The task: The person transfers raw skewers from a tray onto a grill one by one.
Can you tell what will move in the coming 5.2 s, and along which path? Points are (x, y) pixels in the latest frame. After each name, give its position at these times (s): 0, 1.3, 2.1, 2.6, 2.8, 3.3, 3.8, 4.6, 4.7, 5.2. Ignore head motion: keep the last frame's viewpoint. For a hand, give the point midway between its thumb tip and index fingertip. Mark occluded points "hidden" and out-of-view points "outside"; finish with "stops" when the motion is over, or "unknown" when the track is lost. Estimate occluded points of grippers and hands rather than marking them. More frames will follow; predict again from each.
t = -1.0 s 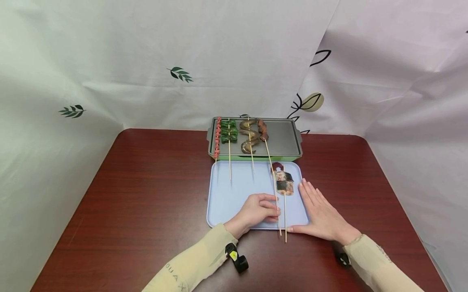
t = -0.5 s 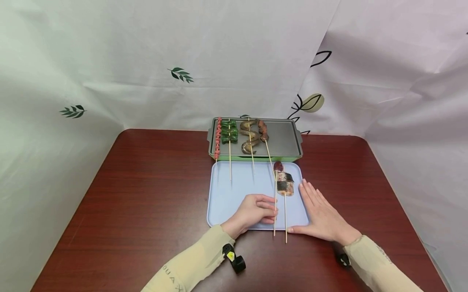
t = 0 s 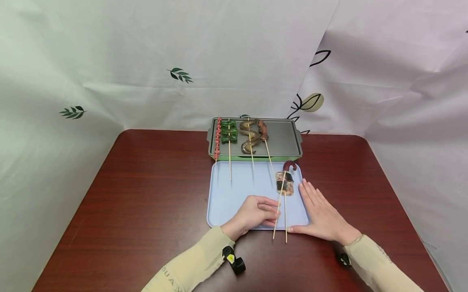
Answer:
dark red octopus tentacle skewer: (284, 176) (292, 136) (275, 135) stops
left hand: (278, 213) (288, 175) (279, 156) (275, 152) (275, 150) (275, 145) (280, 141) (274, 194) (271, 198) (277, 213)

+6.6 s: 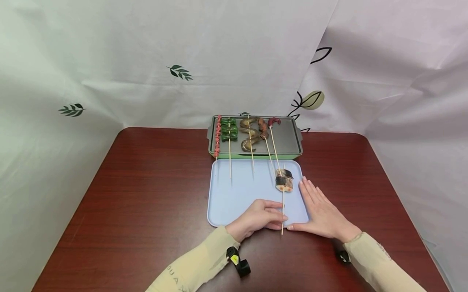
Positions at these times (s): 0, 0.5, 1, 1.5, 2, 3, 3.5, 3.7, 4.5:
black and pink fish skewer: (284, 181) (284, 180) (284, 180) (284, 181) (291, 184) (294, 132) (288, 132) stops
left hand: (284, 214) (282, 217) (282, 218) (281, 218) (285, 222) (295, 174) (291, 161) (291, 163) (292, 151)

